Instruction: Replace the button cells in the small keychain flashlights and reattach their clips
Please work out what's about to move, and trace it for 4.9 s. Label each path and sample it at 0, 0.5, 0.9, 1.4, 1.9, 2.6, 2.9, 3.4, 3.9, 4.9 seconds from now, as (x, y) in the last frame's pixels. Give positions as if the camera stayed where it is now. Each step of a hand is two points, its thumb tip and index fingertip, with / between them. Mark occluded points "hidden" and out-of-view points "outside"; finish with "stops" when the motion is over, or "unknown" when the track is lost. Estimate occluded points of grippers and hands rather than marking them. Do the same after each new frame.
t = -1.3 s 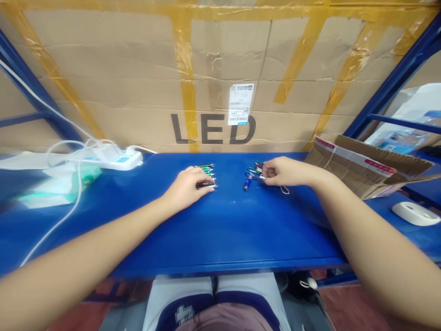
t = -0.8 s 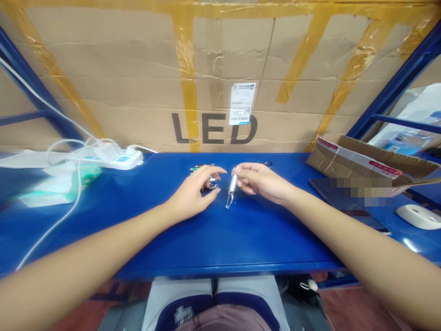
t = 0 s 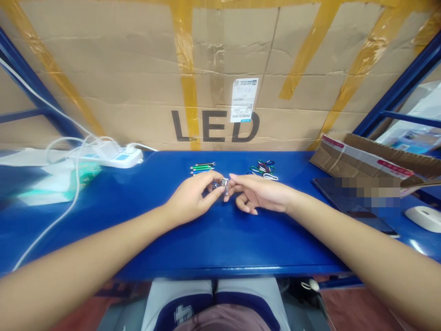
silver keychain flashlight: (219, 185) (211, 188) (212, 189) (218, 186) (212, 183) (214, 188) (211, 188) (210, 188) (212, 188) (216, 190)
left hand: (224, 189)/(223, 186) (221, 185)/(222, 185) (222, 185)/(225, 189) (221, 181)/(215, 198) (223, 180)/(223, 186) (224, 186)/(221, 198) (224, 183)/(223, 190) (223, 182)/(220, 192) (223, 182)/(220, 196) (220, 184)/(223, 198)
right hand: (226, 176)/(226, 191) (227, 182)/(232, 193) (222, 191)/(234, 194) (225, 196)/(226, 195) (229, 188)/(234, 189) (223, 185)/(223, 181) (224, 186)/(224, 180) (226, 190)/(233, 197) (226, 195)/(234, 200) (227, 194)/(235, 200)

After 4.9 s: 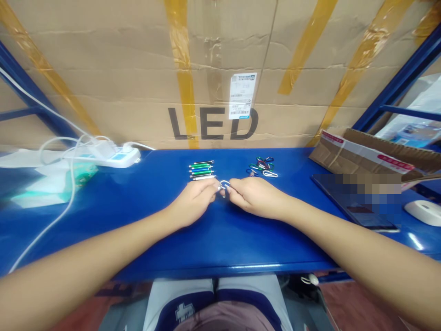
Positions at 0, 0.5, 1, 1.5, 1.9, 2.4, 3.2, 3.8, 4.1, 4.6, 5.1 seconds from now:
blue keychain flashlight: hidden hidden (248, 181) (249, 184) (231, 195) (219, 185) (220, 181) (212, 186) stops
silver carabiner clip: (226, 185) (230, 174) (264, 169) hidden hidden hidden (260, 172) stops
blue carabiner clip: hidden hidden (251, 171) (246, 174) (233, 184) (230, 183) (232, 183) (230, 184) stops
left hand: (219, 182)/(222, 196) (229, 196)/(228, 194) (220, 194)/(223, 193) (212, 188)/(221, 187) (224, 192)/(221, 186) (221, 188)/(222, 188) (220, 179)/(220, 184) (222, 185)/(226, 185) stops
right hand: (226, 192)/(235, 198) (233, 180)/(239, 186) (262, 174)/(269, 178) (255, 178)/(248, 177) (242, 186)/(236, 185) (236, 184)/(226, 174) (231, 178)/(236, 187) (224, 191)/(235, 192) (228, 189)/(225, 184) (228, 186)/(241, 194) (230, 183)/(240, 193)

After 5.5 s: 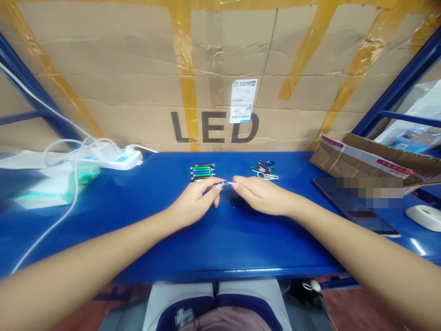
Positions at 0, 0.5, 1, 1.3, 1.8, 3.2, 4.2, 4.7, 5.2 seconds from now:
blue keychain flashlight: (213, 188) (215, 190) (223, 195) (216, 194) (211, 195) (229, 196) (231, 195) (228, 197) (226, 195)
blue carabiner clip: (229, 183) (231, 184) (231, 182) (235, 176) hidden hidden hidden hidden hidden
row of green and red keychain flashlights: (203, 172) (203, 172) (203, 172) (203, 172) (203, 172) (235, 173) (231, 178) (232, 175) (228, 174)
left hand: (223, 185)/(227, 190) (226, 188)/(223, 205) (232, 200)/(229, 180) (225, 198)/(227, 184) (217, 199)/(222, 181) (227, 150)/(231, 152) (240, 202)/(235, 159) (235, 173)/(217, 153) unknown
right hand: (232, 185)/(240, 195) (232, 187)/(241, 196) (230, 187)/(237, 191) (237, 181)/(243, 185) (262, 185)/(275, 188) (235, 173)/(234, 159) (228, 165)/(221, 166) unknown

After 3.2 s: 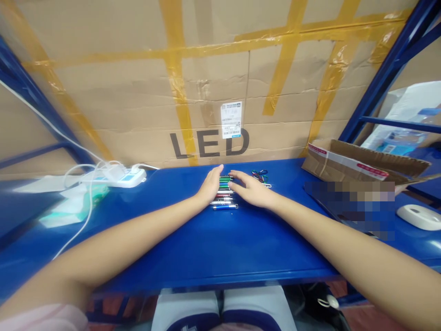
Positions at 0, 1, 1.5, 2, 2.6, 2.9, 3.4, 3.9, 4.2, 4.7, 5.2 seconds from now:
blue keychain flashlight: (224, 207) (225, 206) (223, 207) (222, 206) (224, 205) (215, 208) (211, 197) (215, 197) (209, 206) (208, 202) (187, 186)
silver flashlight end cap: hidden hidden hidden hidden hidden hidden hidden hidden (222, 197) (222, 194) (226, 181)
left hand: (220, 165)/(225, 166) (233, 212)/(227, 172) (227, 185)/(212, 168) unknown
right hand: (227, 185)/(227, 172) (222, 178)/(216, 179) unknown

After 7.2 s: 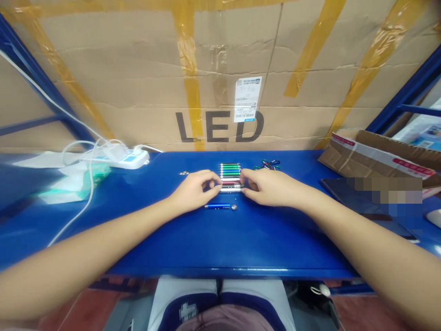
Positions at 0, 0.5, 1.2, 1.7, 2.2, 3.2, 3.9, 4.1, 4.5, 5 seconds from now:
silver keychain flashlight: (231, 190) (230, 191) (225, 187) (226, 184) (219, 191) (180, 162) (172, 160) (193, 166) (212, 191) (218, 202)
silver flashlight end cap: hidden hidden hidden hidden (232, 185) (233, 182) (233, 181) (235, 189) (236, 196) (240, 197)
left hand: (221, 187)/(222, 186) (224, 191)/(223, 187) (228, 190)/(226, 188) (228, 187)/(230, 184) (227, 184)/(231, 197) (190, 164)/(189, 164) (177, 162)/(185, 162) (198, 168)/(201, 165) (223, 198)/(224, 194) (225, 211)/(233, 201)
right hand: (244, 190)/(244, 187) (241, 192)/(242, 193) (233, 171)/(242, 184) (228, 169)/(240, 187) (230, 179)/(235, 193) (232, 180)/(242, 191) (232, 179)/(241, 191) (232, 186)/(240, 196) (234, 192)/(242, 200) (244, 187)/(243, 187)

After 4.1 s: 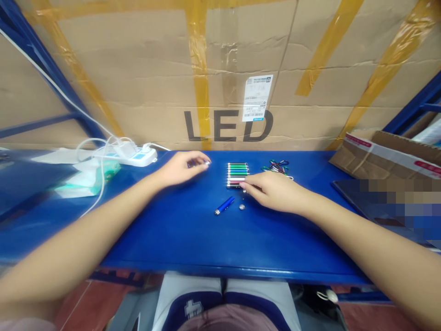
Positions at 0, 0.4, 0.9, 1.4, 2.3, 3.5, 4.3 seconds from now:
black keychain flashlight: (235, 188) (235, 188) (235, 188) (235, 188) (237, 187) (227, 181) (216, 172)
silver keychain flashlight: (201, 165) (220, 190) (227, 201) (231, 200) stops
blue keychain flashlight: (225, 205) (225, 205) (231, 205) stops
silver flashlight end cap: (243, 188) (244, 195) (248, 197) (247, 200) stops
silver flashlight end cap: hidden hidden hidden hidden (246, 188) (240, 180) (250, 169)
left hand: (206, 167)/(209, 164) (231, 198)/(232, 193) (234, 211)/(242, 200) (237, 211)/(245, 198) (232, 190)/(237, 185) (238, 185)/(239, 184) (221, 164)/(226, 169)
right hand: (241, 185)/(248, 196) (242, 192)/(250, 200) (253, 187)/(251, 187) (253, 203)/(248, 203) (249, 188)/(247, 187) (239, 172)/(248, 188) (250, 162)/(262, 178)

